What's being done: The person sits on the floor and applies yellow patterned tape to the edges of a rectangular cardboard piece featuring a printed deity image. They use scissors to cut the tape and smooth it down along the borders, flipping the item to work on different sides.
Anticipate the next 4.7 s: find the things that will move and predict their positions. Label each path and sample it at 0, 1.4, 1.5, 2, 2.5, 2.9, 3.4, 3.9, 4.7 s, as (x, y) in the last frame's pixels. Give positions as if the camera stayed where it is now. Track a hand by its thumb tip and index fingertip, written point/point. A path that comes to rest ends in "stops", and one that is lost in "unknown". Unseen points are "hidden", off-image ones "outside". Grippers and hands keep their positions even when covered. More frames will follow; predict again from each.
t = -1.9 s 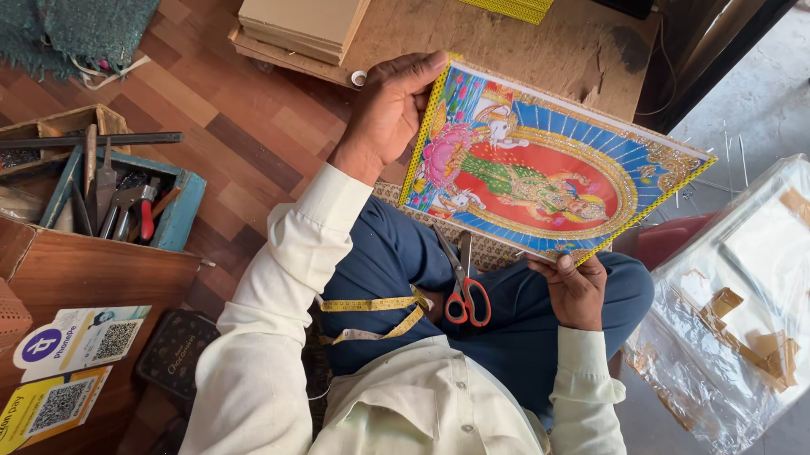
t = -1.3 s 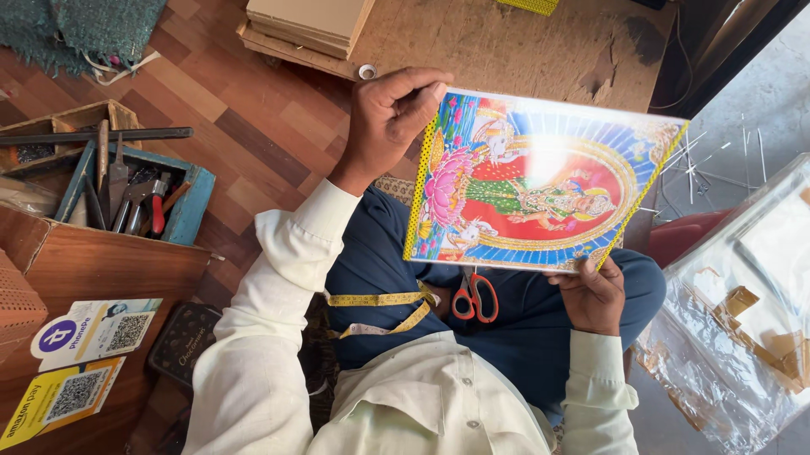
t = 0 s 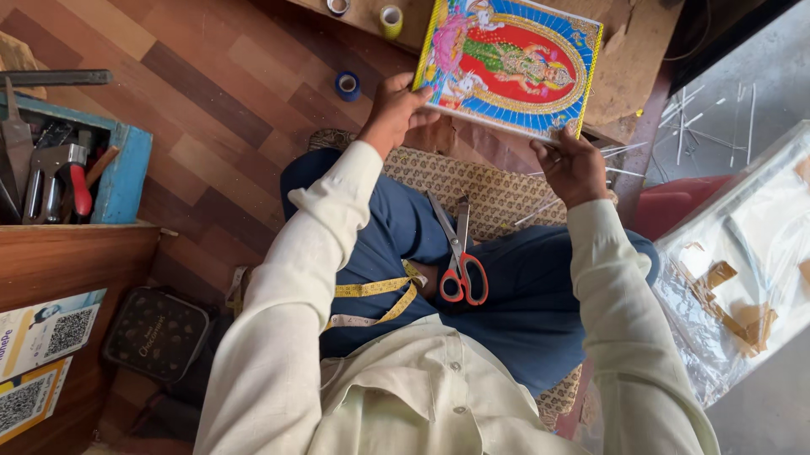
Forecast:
deity picture board: (509, 63) (542, 44) stops
yellow patterned tape roll: (391, 20) (462, 50) (478, 84) (506, 109) (505, 108) (509, 107) (514, 113) stops
left hand: (431, 86)/(434, 83) (454, 72)/(451, 57) (469, 103)/(469, 88) (493, 124)/(500, 116) (496, 125)/(498, 111) (497, 127)/(501, 112) (501, 130)/(504, 119) stops
right hand: (567, 127)/(555, 126) (568, 126)/(568, 124) (554, 130)/(556, 123) (507, 134)/(511, 111) (509, 129)/(518, 113) (512, 123)/(531, 95) (515, 129)/(524, 123) stops

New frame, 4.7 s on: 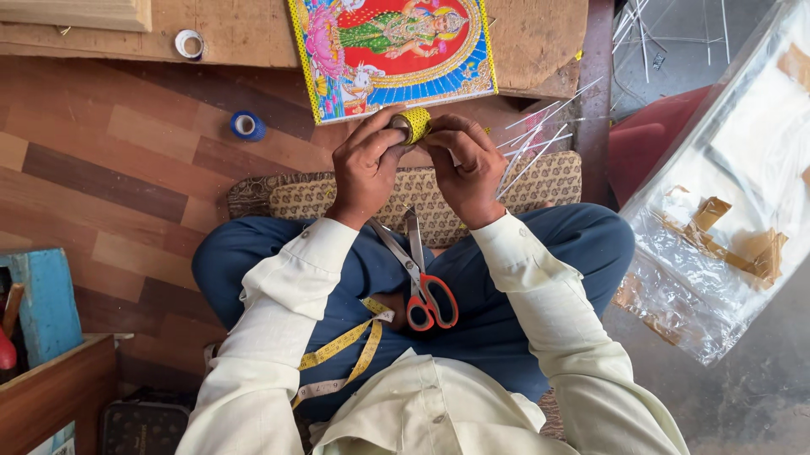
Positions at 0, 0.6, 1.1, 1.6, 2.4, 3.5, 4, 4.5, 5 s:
right hand: (426, 140)/(430, 135) (427, 139)/(430, 137) (429, 139)/(434, 138) (428, 140)/(433, 137) (434, 139)/(435, 136) (427, 139)/(432, 135) (440, 127)/(440, 113) (440, 130)/(438, 121) (441, 131)/(443, 120)

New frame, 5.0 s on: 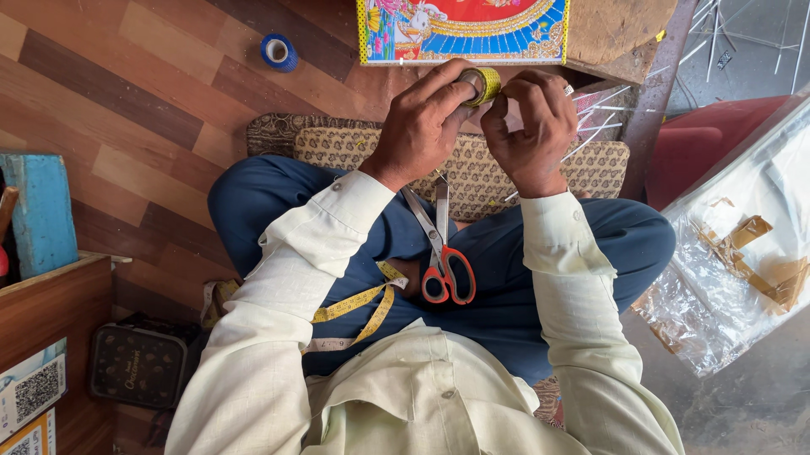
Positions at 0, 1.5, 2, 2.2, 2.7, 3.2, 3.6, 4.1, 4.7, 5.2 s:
yellow patterned tape roll: (480, 86) (470, 78) (478, 86) (479, 85) (478, 85) (473, 75) (469, 85) (471, 89) (468, 85) (454, 97)
left hand: (465, 108)/(473, 87) (466, 99)/(461, 91) (472, 103)/(472, 95) (473, 103)/(473, 95) (470, 104)/(471, 91) (478, 103)/(468, 85) (483, 113)/(472, 90) (485, 120)/(471, 96) (485, 110)/(470, 89) (481, 107)/(453, 101)
right hand: (500, 97)/(508, 85) (478, 104)/(499, 98) (473, 107)/(481, 108) (471, 110)/(482, 112) (471, 108)/(483, 114) (487, 96)/(507, 61) (491, 93)/(498, 91) (488, 100)/(504, 93) (490, 96)/(505, 93) (500, 90)/(518, 93)

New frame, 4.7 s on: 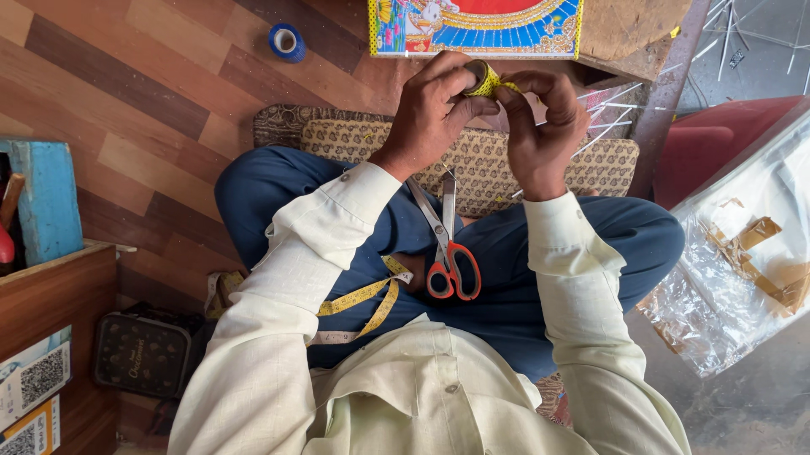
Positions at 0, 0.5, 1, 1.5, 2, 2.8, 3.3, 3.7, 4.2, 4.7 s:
yellow patterned tape roll: (480, 78) (465, 91) (394, 97) (341, 72) (348, 73) (346, 69) (357, 72) (359, 67) hidden hidden
left hand: (496, 104)/(481, 83) (492, 101)/(463, 94) (424, 110)/(401, 106) (372, 66)/(346, 64) (370, 62)/(362, 63) (370, 57)/(360, 60) (375, 63)/(365, 66) (375, 54)/(366, 55) (375, 58)/(367, 59) (371, 63)/(367, 64)
right hand: (502, 90)/(517, 87) (511, 84)/(530, 88) (563, 79)/(576, 96) (579, 66)/(582, 83) (580, 63)/(582, 79) (579, 62)/(582, 79) (583, 56)/(595, 72) (584, 56)/(594, 71) (584, 56)/(593, 70) (553, 55)/(591, 75)

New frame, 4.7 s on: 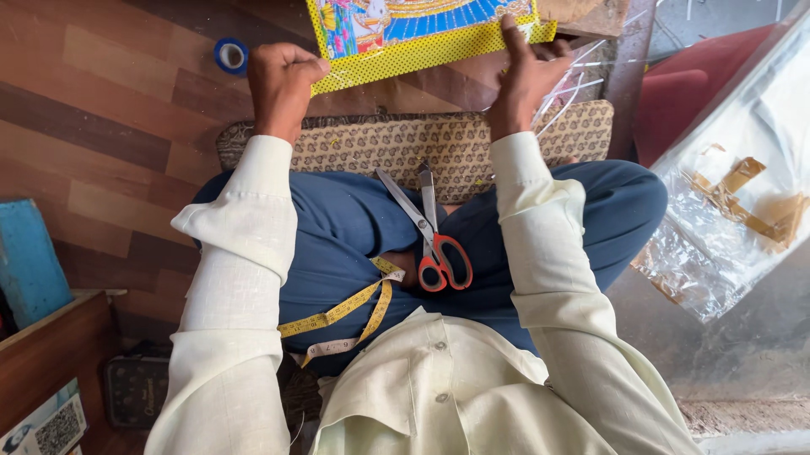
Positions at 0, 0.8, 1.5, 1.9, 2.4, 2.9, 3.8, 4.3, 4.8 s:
orange-handled scissors: (432, 238) (432, 238) (432, 238) (432, 237) (446, 263) (392, 134) (400, 124) (406, 128) (423, 159)
left hand: (324, 63)/(321, 65) (336, 62)/(336, 63) (348, 48)/(344, 52) (343, 52)/(346, 51) (350, 50)/(350, 50) (343, 51)/(344, 46) (344, 51)/(346, 50) (322, 27)/(327, 33) unknown
right hand: (511, 23)/(554, 37) (445, 20)/(496, 37) (426, 227)/(434, 214) (427, 282)/(433, 251) (425, 310)/(416, 286) (369, 164)/(364, 165) (360, 166)/(361, 151) (365, 183)/(371, 155) (399, 152)/(408, 121)

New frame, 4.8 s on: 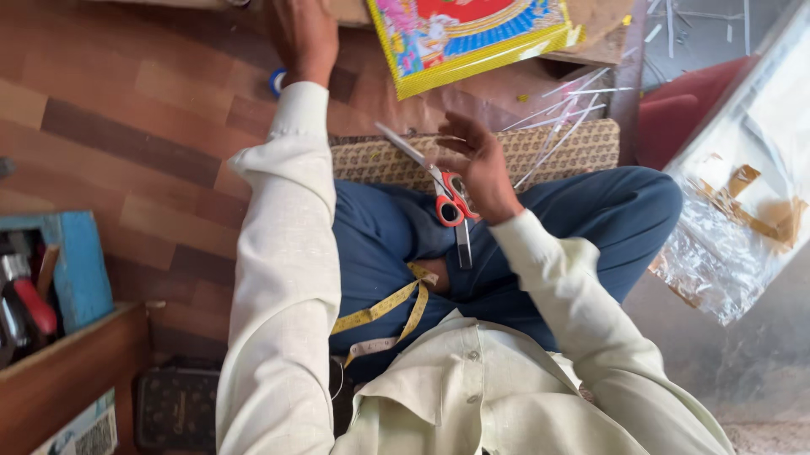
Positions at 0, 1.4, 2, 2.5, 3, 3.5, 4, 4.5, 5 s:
deity picture board: (468, 28) (342, 219) (348, 299) stops
orange-handled scissors: (438, 181) (438, 181) (441, 164) (538, 241) (519, 229) (512, 221) (509, 217) (515, 208) (496, 203)
small yellow tape scrap: hidden hidden hidden hidden hidden hidden (446, 184) (438, 108) (449, 101)
right hand: (438, 161)/(444, 135) (524, 214)/(515, 198) (462, 193)/(469, 168) (549, 291)/(534, 246) (535, 275)/(506, 228) (530, 265)/(499, 219) (528, 264)/(504, 214) (534, 246)/(508, 223) (497, 240)/(497, 220)

